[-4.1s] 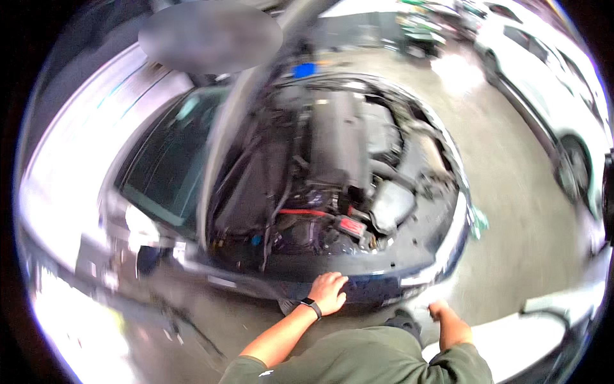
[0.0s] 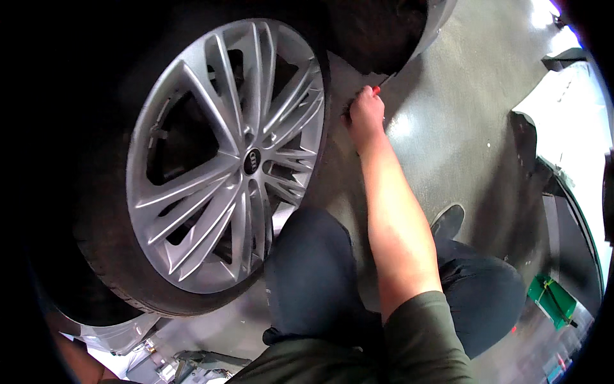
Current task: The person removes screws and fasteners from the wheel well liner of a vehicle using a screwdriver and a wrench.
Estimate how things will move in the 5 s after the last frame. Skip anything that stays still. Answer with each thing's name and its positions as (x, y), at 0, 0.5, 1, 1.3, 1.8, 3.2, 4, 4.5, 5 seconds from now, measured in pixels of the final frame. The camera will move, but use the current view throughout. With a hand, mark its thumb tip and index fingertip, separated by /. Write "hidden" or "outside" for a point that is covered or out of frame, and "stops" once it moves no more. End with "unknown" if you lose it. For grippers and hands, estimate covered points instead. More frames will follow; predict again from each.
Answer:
red-handled pry tool: (377, 89) (386, 92) (369, 98) (360, 104) hidden (368, 89) (377, 87) (381, 92) (391, 100)
right hand: (365, 89)/(360, 96) (375, 93)/(373, 102) (370, 94)/(364, 98) (366, 92)/(361, 96) (405, 81)/(403, 74) (418, 2)/outside (414, 7)/outside (411, 5)/outside (425, 0)/outside

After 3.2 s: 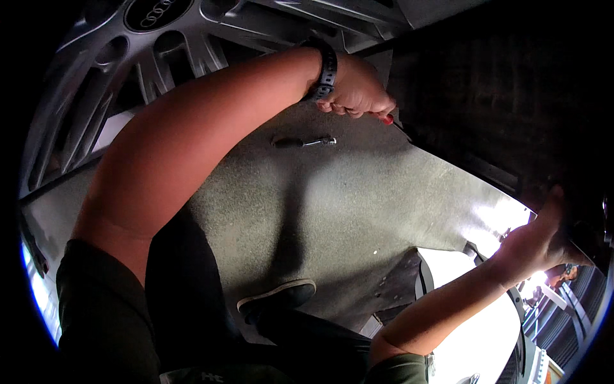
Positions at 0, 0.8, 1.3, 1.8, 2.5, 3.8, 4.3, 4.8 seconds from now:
red-handled pry tool: (388, 119) (397, 130) (389, 136) (382, 151) (378, 141) (368, 150) (362, 154) (363, 157)
left hand: (377, 110)/(362, 121) (394, 126)/(389, 126) (383, 139)/(373, 151) (377, 154)/(361, 168) (374, 153)/(359, 155) (367, 156)/(358, 150) (362, 163)/(356, 157) (363, 164)/(357, 162)
right hand: (549, 185)/(589, 233) (550, 188)/(589, 223) (550, 183)/(589, 214) (550, 190)/(574, 204) (553, 182)/(585, 225) (543, 180)/(582, 250) (543, 186)/(578, 238) (542, 182)/(577, 218)

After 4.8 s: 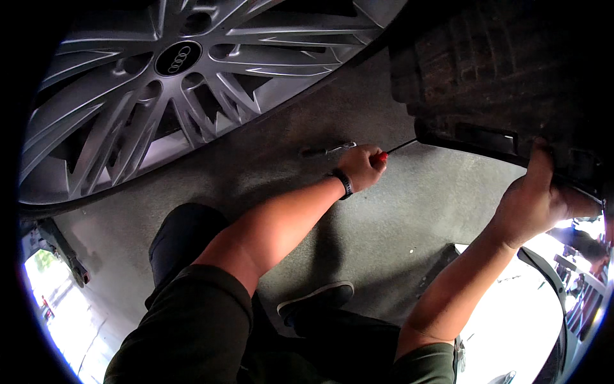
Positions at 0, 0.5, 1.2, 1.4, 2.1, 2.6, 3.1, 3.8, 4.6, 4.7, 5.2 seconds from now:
red-handled pry tool: (383, 156) (389, 158) (386, 151) (383, 148) (381, 143) (382, 144) (379, 149) (378, 152) (390, 155) (387, 155) (376, 146)
left hand: (384, 163)/(379, 162) (389, 163)/(384, 161) (385, 156)/(380, 153) (385, 155)/(379, 152) (379, 101)/(377, 100) (403, 111)/(401, 100) (391, 95)/(389, 105) (363, 137)/(366, 145) (375, 147)/(381, 156) (377, 142)/(379, 149) (394, 77)/(406, 85)
right hand: (542, 139)/(593, 172) (463, 143)/(536, 157) (462, 147)/(513, 148) (436, 156)/(474, 157) (378, 141)/(369, 139) (375, 136)/(366, 144) (372, 141)/(362, 147) (369, 145)/(364, 151) (383, 152)/(383, 156) (380, 151)/(379, 156) (370, 141)/(363, 147)

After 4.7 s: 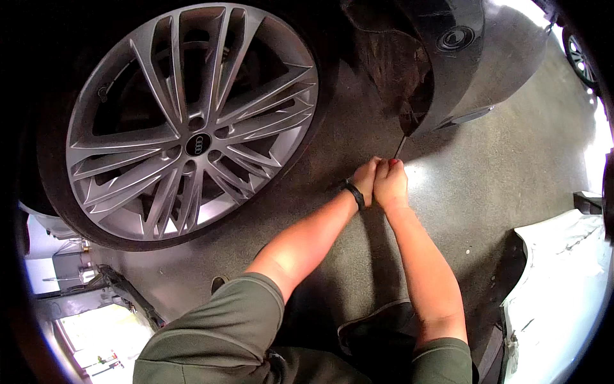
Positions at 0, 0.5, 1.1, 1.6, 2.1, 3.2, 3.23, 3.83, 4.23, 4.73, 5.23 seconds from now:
red-handled pry tool: (393, 161) (376, 158) (372, 156) (374, 158) (369, 157) (355, 147) (356, 149) (363, 154) (355, 144) (338, 150) (355, 155)
black wheel well liner: (391, 67) (391, 67) (389, 84) (389, 95) (384, 97) (380, 82) (381, 85) (385, 51) (385, 51) (385, 51) (374, 84)
left hand: (379, 154)/(386, 159) (357, 91)/(378, 92) (366, 89)/(385, 87) (367, 89)/(383, 99) (370, 91)/(382, 102) (372, 93)/(384, 98) (373, 94)/(386, 100) (380, 119)/(414, 103) (325, 86)/(398, 100) (312, 109)/(380, 83) (332, 71)/(398, 35)
right hand: (383, 160)/(387, 166) (366, 155)/(366, 163) (367, 148)/(362, 159) (370, 151)/(364, 167) (364, 149)/(355, 162) (354, 147)/(338, 143) (354, 148)/(339, 144) (360, 152)/(350, 148) (351, 144)/(342, 144) (334, 148)/(328, 147) (350, 153)/(344, 153)

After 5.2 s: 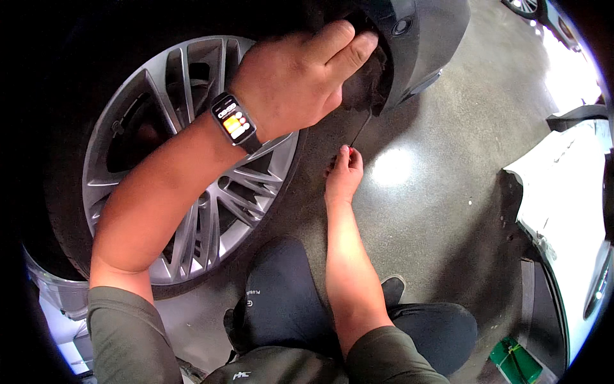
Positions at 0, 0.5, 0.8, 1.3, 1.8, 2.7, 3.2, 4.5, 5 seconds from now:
red-handled pry tool: (350, 149) (352, 146) (365, 143) (362, 99) (353, 89) (345, 112) (378, 128) (353, 141) (369, 132)
black wheel well liner: (363, 77) (367, 77) (370, 84) (330, 33) (307, 49) (353, 45) (347, 112) (335, 46) (337, 66)
left hand: (332, 75)/(372, 41) (321, 69)/(365, 43) (335, 74)/(369, 46) (326, 81)/(358, 60) (336, 101)/(360, 60) (352, 94)/(382, 74) (365, 85)/(358, 78) (336, 115)/(362, 88) (362, 126)/(356, 115)
right hand: (345, 148)/(340, 150) (345, 147)/(350, 142) (353, 138)/(354, 129) (343, 91)/(361, 64) (303, 92)/(356, 71) (327, 107)/(359, 75) (362, 124)/(376, 103) (337, 136)/(344, 121) (349, 129)/(346, 120)

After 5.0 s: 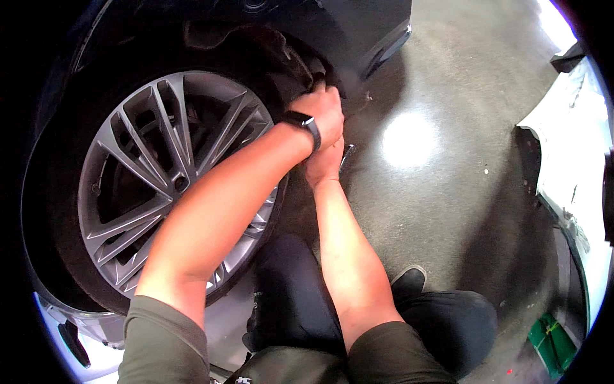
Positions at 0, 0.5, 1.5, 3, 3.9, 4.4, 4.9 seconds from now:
red-handled pry tool: (344, 118) (337, 129) (339, 130) (325, 139) (332, 147) (336, 151) (340, 151)
left hand: (333, 114)/(326, 104) (333, 122)/(324, 116) (321, 121)/(323, 108) (325, 121)/(323, 112) (348, 111)/(345, 108) (339, 114)/(339, 91) (331, 117)/(339, 89)
right hand: (320, 122)/(317, 112) (319, 132)/(322, 127) (335, 128)/(337, 120) (325, 120)/(319, 113) (330, 137)/(326, 127) (327, 138)/(330, 127) (330, 155)/(347, 145)

